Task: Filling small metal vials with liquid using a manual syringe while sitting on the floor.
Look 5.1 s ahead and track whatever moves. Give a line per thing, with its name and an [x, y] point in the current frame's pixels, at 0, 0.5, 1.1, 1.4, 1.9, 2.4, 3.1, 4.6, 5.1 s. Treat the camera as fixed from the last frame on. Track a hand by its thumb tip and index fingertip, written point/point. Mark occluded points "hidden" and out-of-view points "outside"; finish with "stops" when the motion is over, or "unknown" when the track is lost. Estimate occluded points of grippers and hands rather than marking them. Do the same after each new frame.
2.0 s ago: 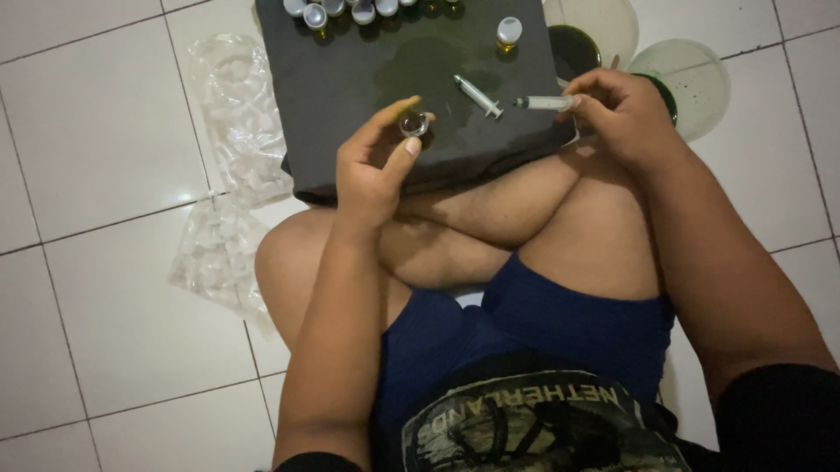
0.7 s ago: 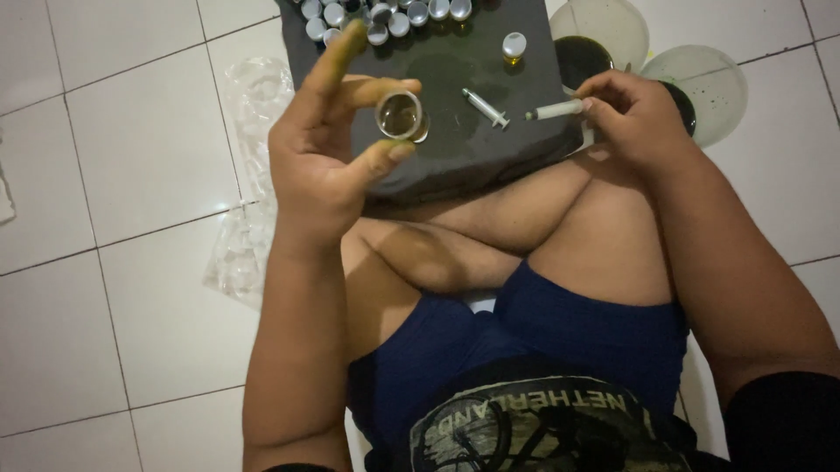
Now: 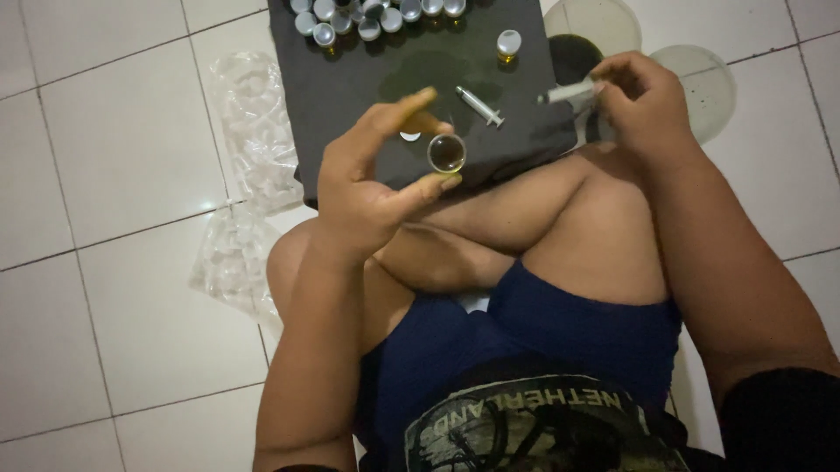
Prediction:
small glass vial: [446, 153] [437, 150] [429, 157] [430, 157] [429, 156] [433, 153] [439, 155] [445, 160] [446, 161]
plastic syringe with yellowish tip: [571, 92] [545, 96] [611, 68] [576, 84] [576, 80] [607, 47] [496, 124] [484, 145] [485, 148]
left hand: [456, 186]/[430, 94] [445, 176]/[432, 134] [437, 181]/[426, 142] [437, 182]/[427, 145] [434, 181]/[425, 141] [438, 175]/[428, 139] [444, 176]/[435, 144] [450, 180]/[442, 148] [451, 181]/[442, 149]
right hand: [604, 94]/[596, 79] [577, 101]/[573, 90] [605, 68]/[608, 56] [589, 89]/[597, 72] [592, 69]/[594, 64] [646, 39]/[632, 39] [530, 118]/[512, 111] [502, 132]/[502, 131] [505, 135]/[502, 133]

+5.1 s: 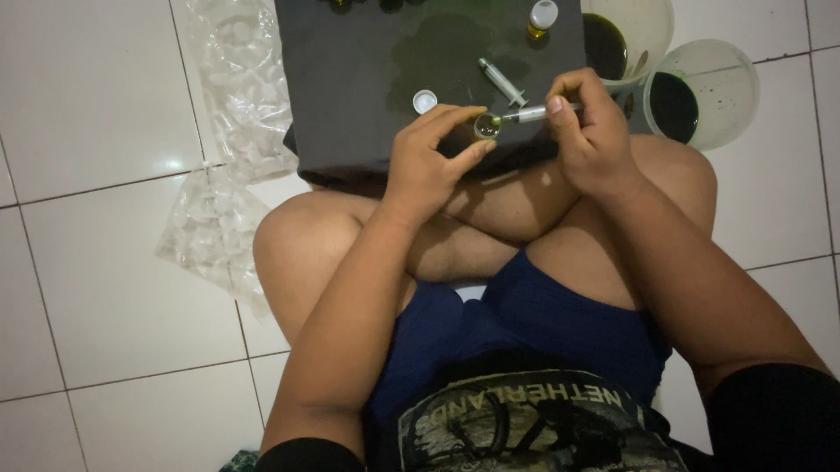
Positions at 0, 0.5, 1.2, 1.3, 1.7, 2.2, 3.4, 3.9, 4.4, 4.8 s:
right hand: [553, 102]/[550, 99] [555, 101]/[552, 100] [555, 103]/[549, 94] [555, 104]/[549, 94] [555, 103]/[551, 94] [555, 105]/[549, 94] [555, 104]/[546, 97] [557, 105]/[544, 102] [561, 102]/[548, 105] [575, 100]/[559, 93]

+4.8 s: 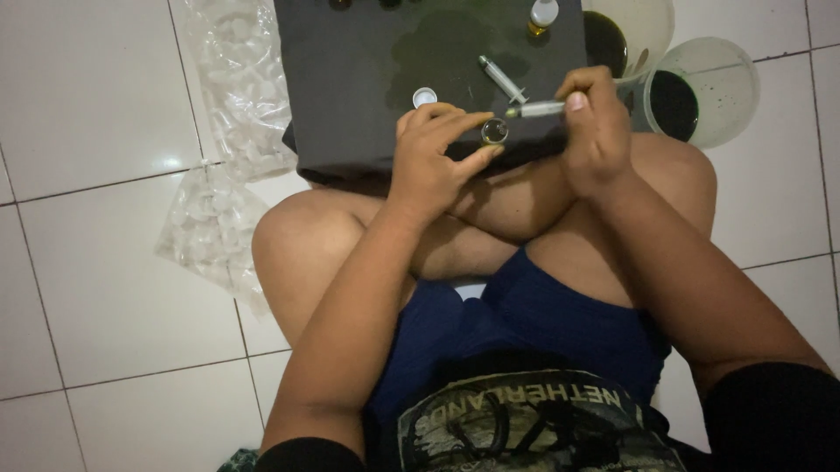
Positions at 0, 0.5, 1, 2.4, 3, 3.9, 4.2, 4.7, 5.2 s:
plastic syringe with yellowish tip: [539, 109] hidden hidden [641, 6] outside [527, 103] [522, 111] stops
right hand: [577, 99]/[561, 92] outside [608, 52]/[599, 44] [683, 24]/[673, 9] [680, 2]/[672, 1] [540, 99]/[537, 96] [535, 104]/[537, 106] [540, 103]/[541, 103] [541, 101]/[543, 104]

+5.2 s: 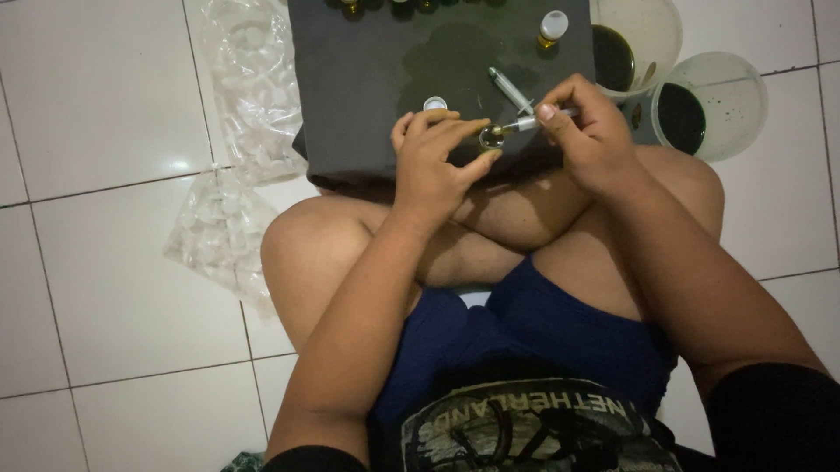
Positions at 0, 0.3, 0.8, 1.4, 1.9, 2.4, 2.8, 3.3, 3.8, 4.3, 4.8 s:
small glass vial: [491, 139] [492, 139] [490, 137] [491, 138] [493, 139] [493, 138] [493, 137] [495, 138] [496, 138] [493, 137] [469, 123]
plastic syringe with yellowish tip: [526, 123] [526, 125] [527, 124] [528, 123] [529, 124] [530, 124] [531, 123] [530, 124] [531, 125] [555, 78] hidden
left hand: [495, 157]/[486, 126] [496, 156]/[490, 128] [493, 160]/[492, 127] [494, 157]/[491, 128] [494, 158]/[491, 129] [497, 158]/[492, 130] [498, 158]/[493, 127] [499, 158]/[493, 129] [498, 158]/[493, 129] [497, 157]/[492, 128] [473, 147]/[465, 112]
right hand: [542, 113]/[545, 115] [543, 111]/[543, 116] [543, 113]/[544, 115] [546, 111]/[545, 114] [550, 110]/[546, 112] [552, 109]/[547, 109] [553, 108]/[546, 110] [553, 109]/[545, 109] [554, 108]/[545, 110] [577, 84]/[575, 62] [508, 129]/[511, 97]

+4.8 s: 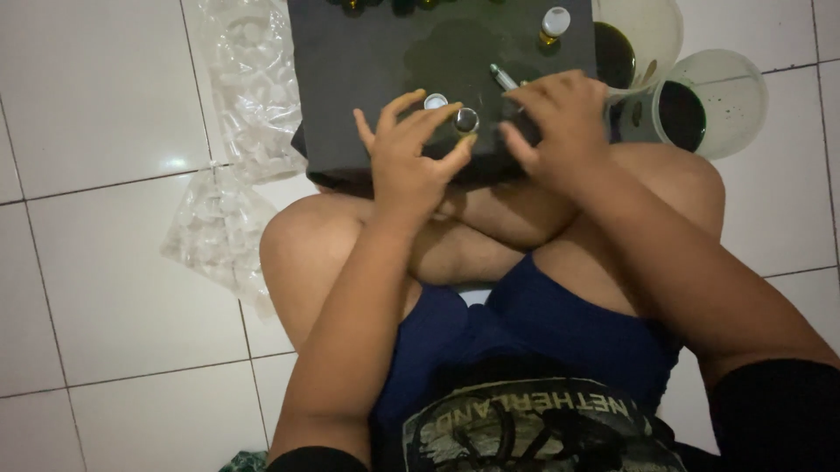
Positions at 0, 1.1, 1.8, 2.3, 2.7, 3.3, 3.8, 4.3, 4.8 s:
small glass vial: [466, 121] [430, 119] [461, 131] stops
silver vial cap: [434, 102] hidden [467, 125] stops
left hand: [471, 145]/[462, 110] [442, 144]/[427, 111] [463, 153]/[453, 115] [465, 156]/[458, 119] [463, 154]/[458, 121] [461, 153]/[458, 123] [451, 160]/[457, 120] [466, 156]/[456, 122] [465, 151]/[455, 119]
right hand: [506, 127]/[508, 95] [495, 128]/[476, 98] [472, 149]/[472, 110] [465, 146]/[472, 112] [466, 144]/[467, 115] [461, 143]/[475, 124] [450, 144]/[484, 109] [453, 134]/[484, 124] [456, 135]/[478, 121]

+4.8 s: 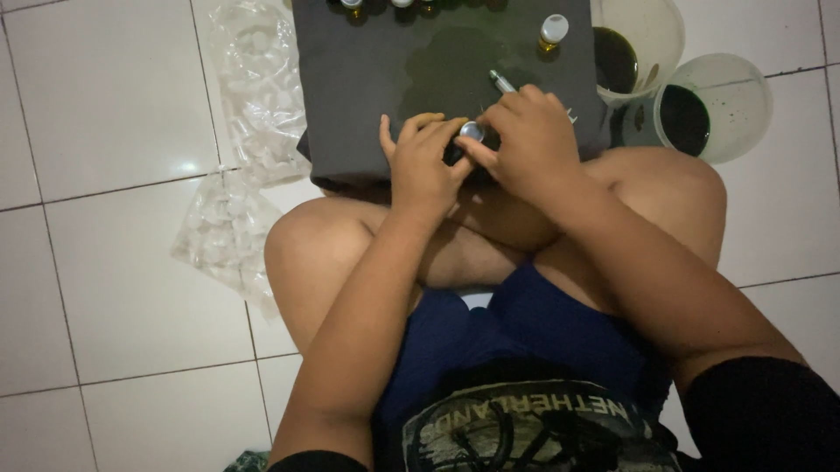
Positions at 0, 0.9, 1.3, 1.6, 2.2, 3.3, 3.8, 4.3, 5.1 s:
small glass vial: [470, 138] [480, 130] [479, 135] [483, 142] [487, 140] [476, 136] [470, 143] [467, 143] [493, 84]
silver vial cap: [471, 131] [483, 124] [482, 129] [486, 135] [490, 131] [479, 126] [469, 135] [467, 136] [491, 75]
left hand: [473, 154]/[464, 123] [469, 147]/[467, 117] [475, 153]/[469, 119] [477, 155]/[484, 122] [483, 152]/[475, 140] [470, 156]/[459, 99] [476, 147]/[445, 93] [472, 150]/[442, 99] [444, 138]/[435, 106]
right hand: [465, 138]/[486, 124] [478, 139]/[489, 114] [471, 139]/[492, 121] [468, 138]/[503, 137] [471, 132]/[508, 144] [464, 146]/[479, 112] [469, 145]/[473, 119] [464, 162]/[474, 118] [473, 102]/[482, 56]

